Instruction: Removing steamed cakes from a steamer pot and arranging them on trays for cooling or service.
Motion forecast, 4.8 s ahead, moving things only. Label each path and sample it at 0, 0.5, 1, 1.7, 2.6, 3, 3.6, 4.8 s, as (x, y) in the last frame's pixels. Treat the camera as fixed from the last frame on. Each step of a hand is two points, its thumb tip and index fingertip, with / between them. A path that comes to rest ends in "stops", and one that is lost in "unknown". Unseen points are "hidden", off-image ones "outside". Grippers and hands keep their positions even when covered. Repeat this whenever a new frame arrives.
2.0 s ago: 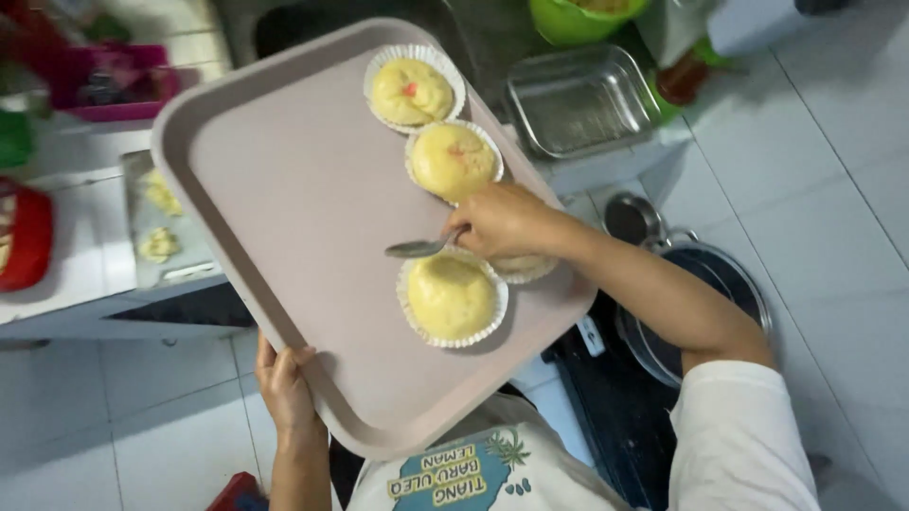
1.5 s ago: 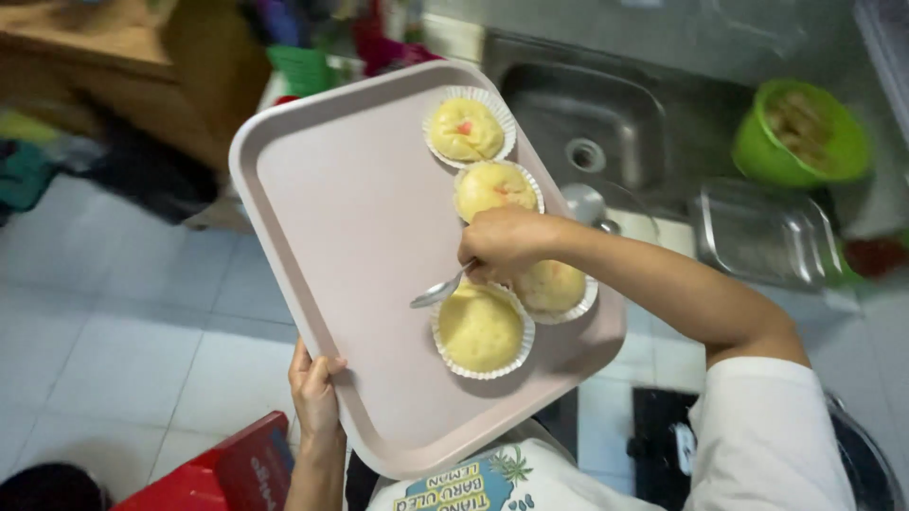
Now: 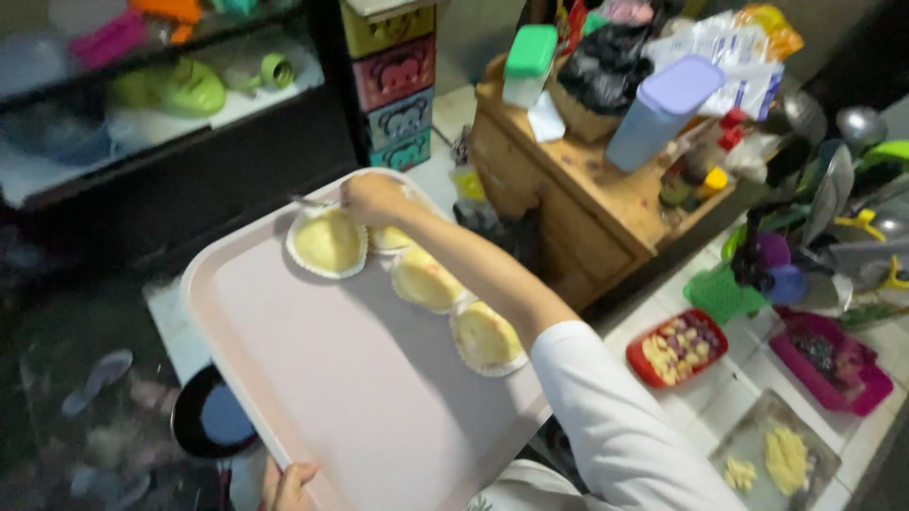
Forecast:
pink plastic tray: hidden hidden (400, 133) (652, 105) (675, 108) (671, 103) (669, 95) (669, 95)
metal spoon: (324, 202) (395, 97) (600, 118) (743, 161) (765, 177) (764, 184) (752, 137) (737, 106)
steamed yellow cake in paper cup: hidden hidden (520, 146) (687, 135) (708, 138) (709, 136) (708, 111) (719, 87)
right hand: (347, 209)/(348, 205) (403, 103)/(402, 92) (590, 127)/(577, 142) (699, 161)/(714, 160) (737, 172)/(752, 179) (739, 176)/(756, 186) (730, 135)/(742, 127) (720, 116)/(734, 109)

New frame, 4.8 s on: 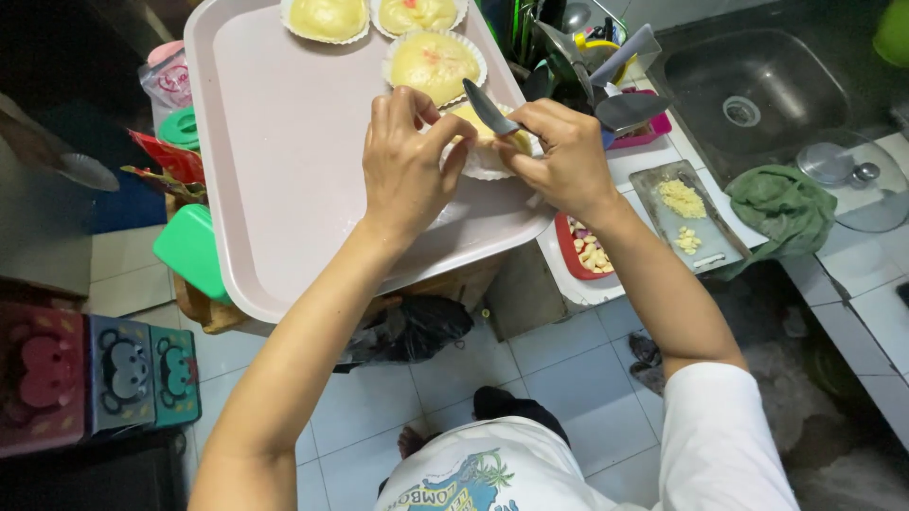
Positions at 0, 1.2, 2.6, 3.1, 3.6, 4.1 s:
metal spoon: (500, 122) (505, 213) outside outside outside hidden
steamed yellow cake in paper cup: (486, 139) (490, 96) stops
left hand: (464, 133)/(463, 136) (428, 218)/(394, 182) outside outside outside outside
right hand: (498, 143)/(502, 128) (514, 252)/(519, 219) (126, 502)/outside outside outside outside

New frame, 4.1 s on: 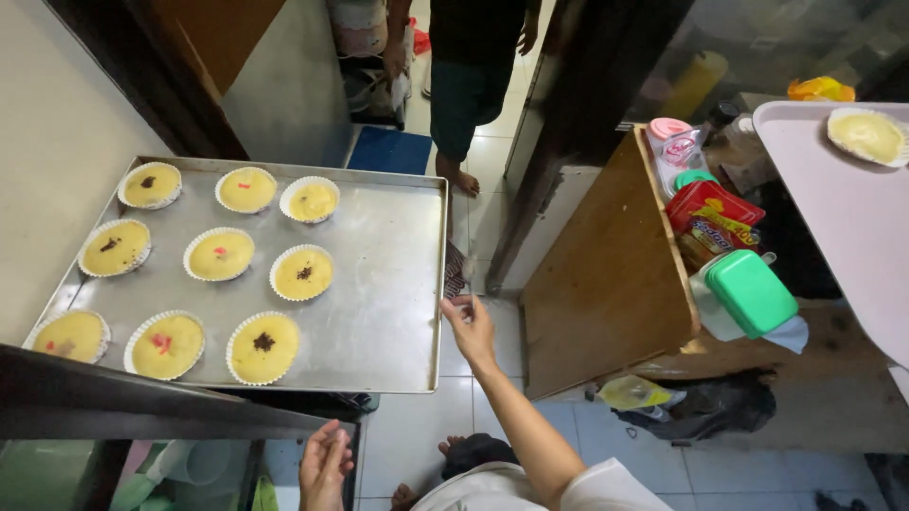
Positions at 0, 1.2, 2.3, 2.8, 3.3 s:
metal spoon: hidden (448, 281) (482, 285) (570, 321) (674, 392)
metal baking tray: (256, 277) (257, 274) (284, 264) (345, 251) (391, 242)
batter cup with pink topping: (68, 339) (62, 338) (92, 331) (124, 297) (129, 231)
batter cup with pink topping: (220, 254) (215, 253) (234, 251) (295, 224) (354, 192)
batter cup with pink topping: (246, 189) (242, 189) (258, 179) (333, 146) (419, 114)
left hand: (342, 436)/(335, 423) (302, 386)/(307, 387) (274, 384)/(269, 367) (330, 395)/(301, 353) (354, 411)/(324, 358)
right hand: (444, 304)/(451, 309) (417, 325)/(421, 314) (454, 343)/(458, 322) (523, 381)/(526, 346) (593, 456)/(604, 396)

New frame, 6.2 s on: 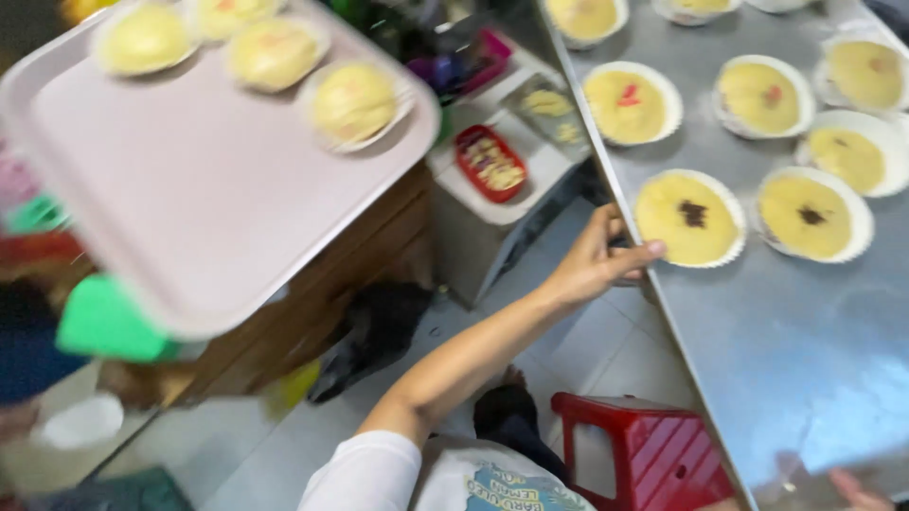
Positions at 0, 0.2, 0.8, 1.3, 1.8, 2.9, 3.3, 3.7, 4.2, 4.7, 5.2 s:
metal spoon: hidden hidden hidden (902, 163) (801, 124) hidden hidden (801, 51) (875, 22) (649, 96) (615, 160)
metal baking tray: (795, 199) (850, 150) outside (768, 11) (675, 47) (682, 42) (688, 29) (687, 30) (678, 23) stops
batter cup with pink topping: (585, 11) outside outside outside (543, 41) (538, 91) (547, 81) (566, 64) (565, 67) (565, 67) (545, 89)
batter cup with pink topping: (763, 97) (822, 48) outside outside (645, 19) (626, 35) (632, 23) stops
batter cup with pink topping: (864, 74) outside outside outside outside outside outside stops
left hand: (660, 245)/(648, 211) (706, 201)/(683, 182) outside (660, 67)/(671, 72) (649, 104)/(646, 106) (672, 106)/(645, 122) (685, 97)/(657, 104) (676, 98)/(662, 107) (685, 94)/(681, 117) (630, 88)/(642, 88) (610, 145)/(616, 150)
right hand: (898, 482)/(885, 473) (867, 421)/(853, 424) outside (814, 198)/(818, 193) (765, 160)/(755, 151) unknown

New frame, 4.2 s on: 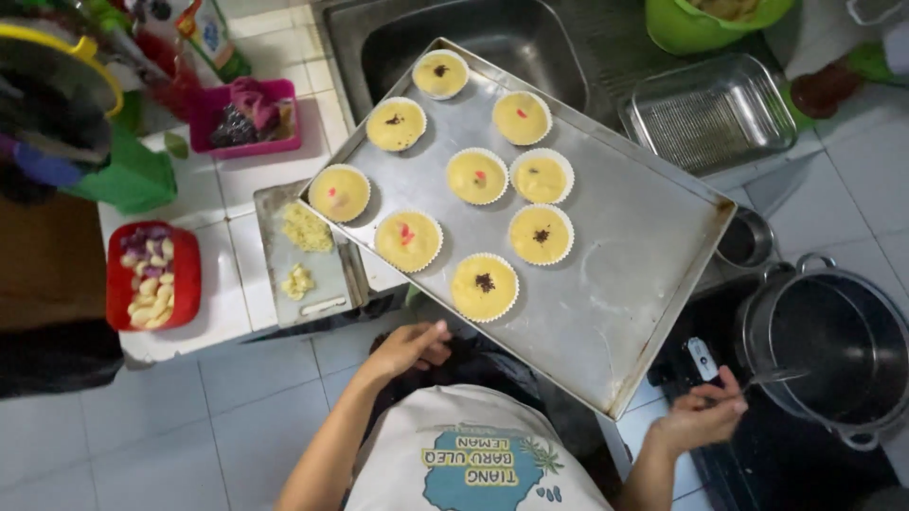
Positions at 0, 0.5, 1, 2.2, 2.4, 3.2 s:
metal spoon: (756, 380) (346, 316) (311, 353) (436, 238) (496, 263) (393, 255)
batter cup with pink topping: (339, 193) (339, 193) (338, 200) (494, 234) (647, 273) (781, 320)
left hand: (441, 322)/(450, 337) (347, 286)/(399, 282) (321, 330)/(330, 338) (462, 241)/(456, 246) (521, 268)/(532, 260) (412, 256)/(419, 260)
right hand: (735, 400)/(716, 369) (388, 306)/(387, 296) (365, 183)/(367, 189) (535, 225)/(526, 213) (679, 286)/(674, 280) (839, 304)/(857, 309)

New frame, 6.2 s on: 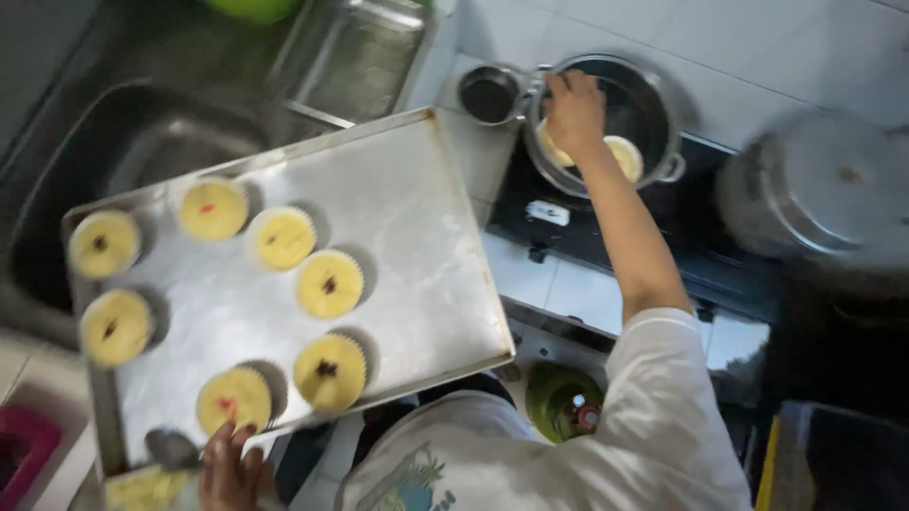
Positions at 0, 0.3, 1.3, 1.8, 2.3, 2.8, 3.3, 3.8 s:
metal spoon: (187, 457) outside hidden hidden hidden outside outside outside
batter cup with pink topping: (212, 209) (212, 209) (356, 97) (587, 91) (577, 100) stops
left hand: (212, 445)/(230, 424) (194, 484)/(209, 464) unknown
right hand: (549, 109)/(543, 81) (317, 186)/(306, 174) (404, 89)/(399, 89) (621, 97)/(621, 99) (595, 58)/(602, 40) (239, 303)/(223, 296) (164, 285)/(159, 280) (158, 239)/(151, 239)

